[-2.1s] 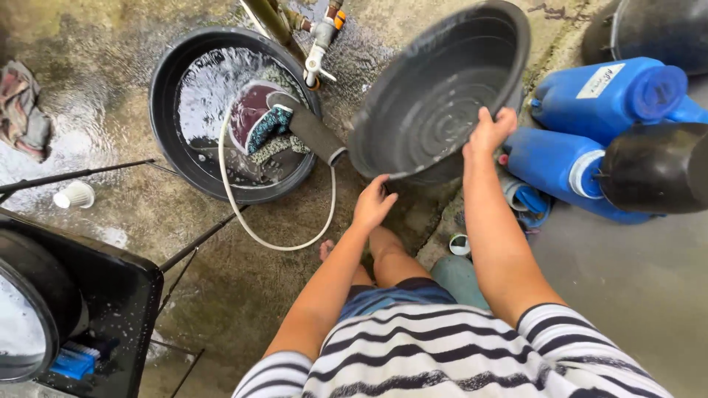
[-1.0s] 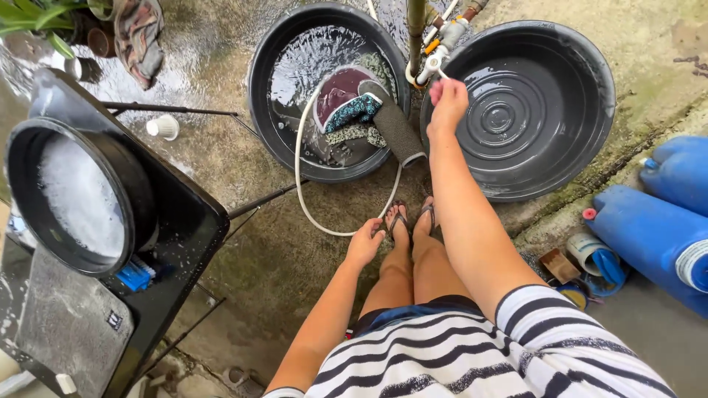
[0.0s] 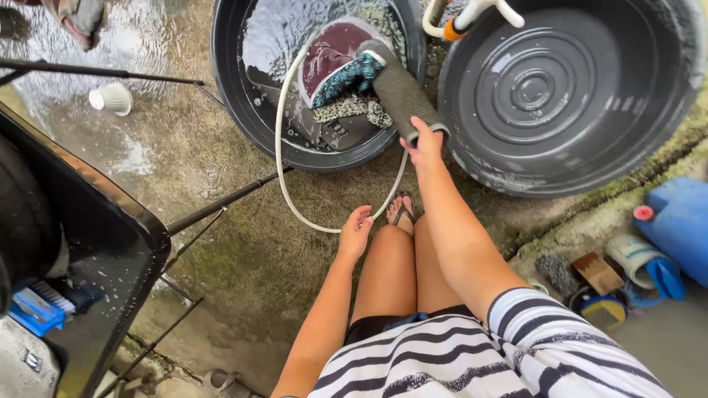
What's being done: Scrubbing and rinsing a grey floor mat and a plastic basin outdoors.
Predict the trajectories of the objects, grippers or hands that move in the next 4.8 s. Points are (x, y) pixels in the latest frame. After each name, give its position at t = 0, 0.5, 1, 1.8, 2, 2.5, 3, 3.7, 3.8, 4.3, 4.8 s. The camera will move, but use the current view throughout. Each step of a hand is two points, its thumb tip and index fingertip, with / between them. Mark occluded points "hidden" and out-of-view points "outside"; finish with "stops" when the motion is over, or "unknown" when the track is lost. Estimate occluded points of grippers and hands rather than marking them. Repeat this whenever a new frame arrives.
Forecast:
rolled dark grey mat: (403, 95) (424, 145) (455, 71) stops
white water hose: (288, 199) (288, 199) (288, 199) (288, 199) (259, 185) (258, 212) (170, 380) outside outside outside outside
left hand: (370, 218)/(369, 207) (374, 224)/(372, 211) (364, 228)/(362, 214) (284, 255)/(282, 244) (273, 256)/(272, 246) (287, 241)/(286, 229) (238, 334)/(252, 327) outside outside (131, 382)/(153, 380) (80, 336)/(58, 343)
right hand: (414, 116)/(422, 115) (442, 172)/(440, 170) (434, 169)/(443, 166) (292, 178)/(296, 168) (274, 170)/(285, 148) (286, 210)/(288, 213) (299, 334)/(300, 330) (36, 328)/(37, 326) (17, 300)/(17, 309) (53, 356)/(49, 337) (59, 369)/(48, 335)

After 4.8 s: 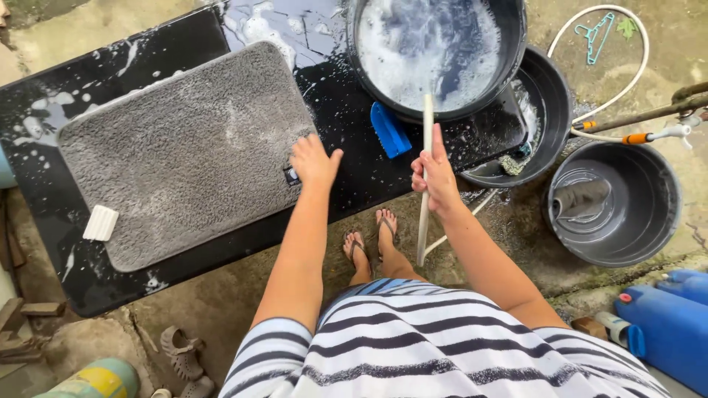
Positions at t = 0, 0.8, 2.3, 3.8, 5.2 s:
white water hose: (426, 177) (408, 168) (172, 291) (217, 240) (327, 238)
left hand: (340, 152)/(311, 142) (297, 139)/(292, 144) (196, 233)/(171, 216) (243, 207)/(223, 186) (304, 180)/(284, 154)
right hand: (423, 155)/(437, 127) (408, 153)/(419, 127) (235, 269)/(221, 250) (261, 217)/(254, 188) (353, 228)/(348, 199)

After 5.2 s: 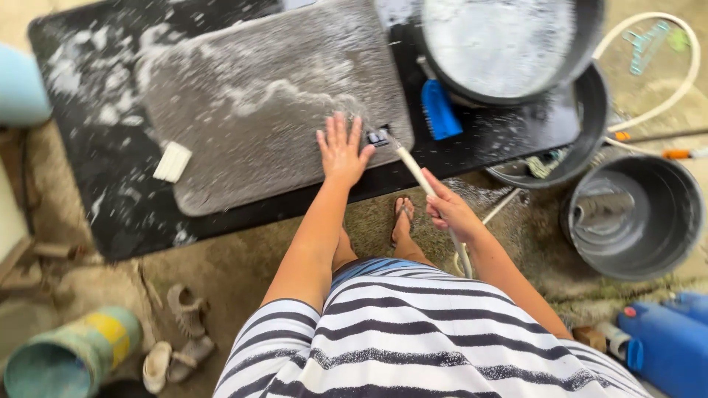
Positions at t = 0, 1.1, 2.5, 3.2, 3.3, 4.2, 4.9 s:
white water hose: (434, 199) (505, 168) (489, 171) (488, 170) (488, 170) (489, 173) (441, 201)
left hand: (372, 146)/(357, 117) (470, 157)/(467, 136) (383, 143)/(373, 116) (383, 144)/(373, 116) (383, 144)/(373, 116) (385, 145)/(375, 118) (377, 147)/(370, 119)
right hand: (428, 200)/(423, 171) (506, 147)/(518, 122) (490, 151)/(502, 125) (490, 150)/(501, 127) (490, 151)/(502, 127) (491, 151)/(504, 129) (423, 194)/(412, 170)

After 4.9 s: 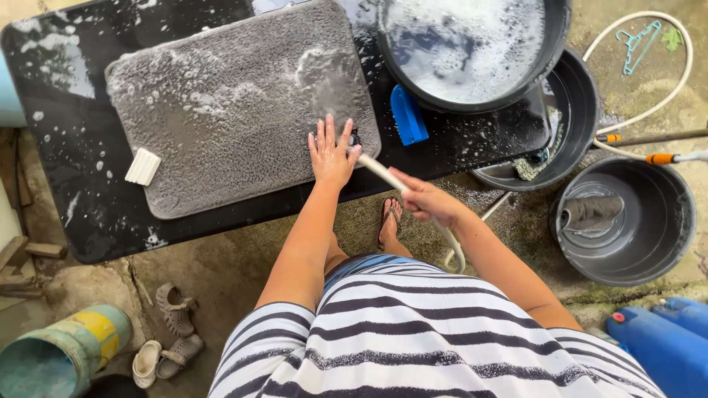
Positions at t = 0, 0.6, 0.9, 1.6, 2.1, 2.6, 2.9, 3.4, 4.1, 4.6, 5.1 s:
white water hose: (420, 201) (336, 204) (284, 210) (427, 168) (468, 171) (486, 171) (492, 164) (503, 163) (528, 161) stops
left hand: (358, 148)/(350, 120) (265, 166)/(244, 147) (209, 191)/(185, 177) (372, 162)/(366, 140) (463, 214)/(457, 220) (507, 170)/(498, 190) (513, 168)/(503, 186) (507, 198)/(507, 196) (481, 214)/(481, 212) (477, 213)/(474, 210) (474, 212)/(471, 210)
right hand: (402, 195)/(392, 171) (317, 201)/(303, 177) (261, 207)/(246, 186) (422, 165)/(436, 133) (492, 149)/(507, 128) (460, 253)/(460, 246) (464, 248)/(464, 243) (471, 246)/(468, 243) (480, 245)/(475, 242) stops

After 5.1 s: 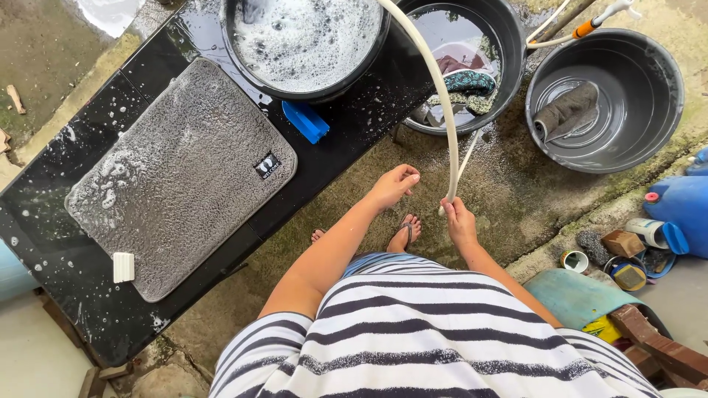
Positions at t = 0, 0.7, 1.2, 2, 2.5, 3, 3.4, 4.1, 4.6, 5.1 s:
white water hose: (447, 108) (508, 143) (585, 210) (648, 171) (655, 113) (676, 74) (634, 79) (662, 130) (685, 167) (657, 206)
left hand: (418, 177)/(418, 176) (443, 190)/(441, 188) (493, 215)/(489, 213) (539, 191)/(546, 181) (581, 139)/(581, 136) (591, 119)/(592, 124) (551, 124)/(553, 134) (622, 155)/(622, 139) (534, 178)/(530, 172) (542, 178)/(536, 175)
right hand: (446, 201)/(444, 201) (472, 214)/(464, 218) (542, 215)/(525, 217) (607, 178)/(589, 179) (620, 144)/(613, 139) (618, 122)/(597, 121) (597, 103)/(584, 100) (562, 168)/(555, 165) (646, 178)/(641, 177) (594, 212)/(615, 230)

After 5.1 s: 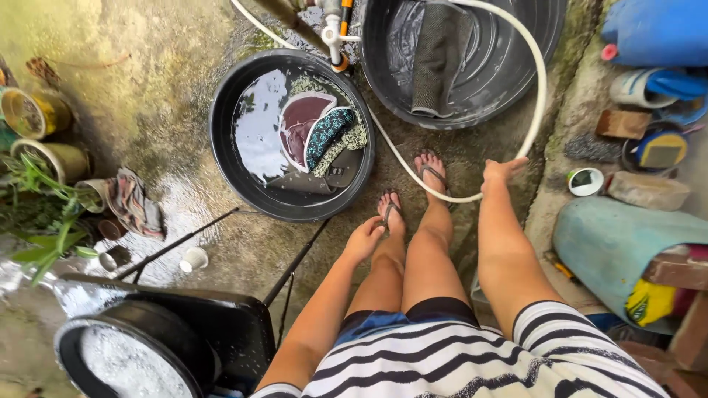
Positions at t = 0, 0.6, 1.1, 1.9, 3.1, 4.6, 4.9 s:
white water hose: (535, 127) outside stops
left hand: (383, 230)/(381, 218) (389, 246)/(385, 234) (343, 281)/(340, 267) outside outside outside outside
right hand: (489, 161)/(527, 159) (450, 196)/(453, 185) (355, 264)/(352, 256) outside outside outside outside

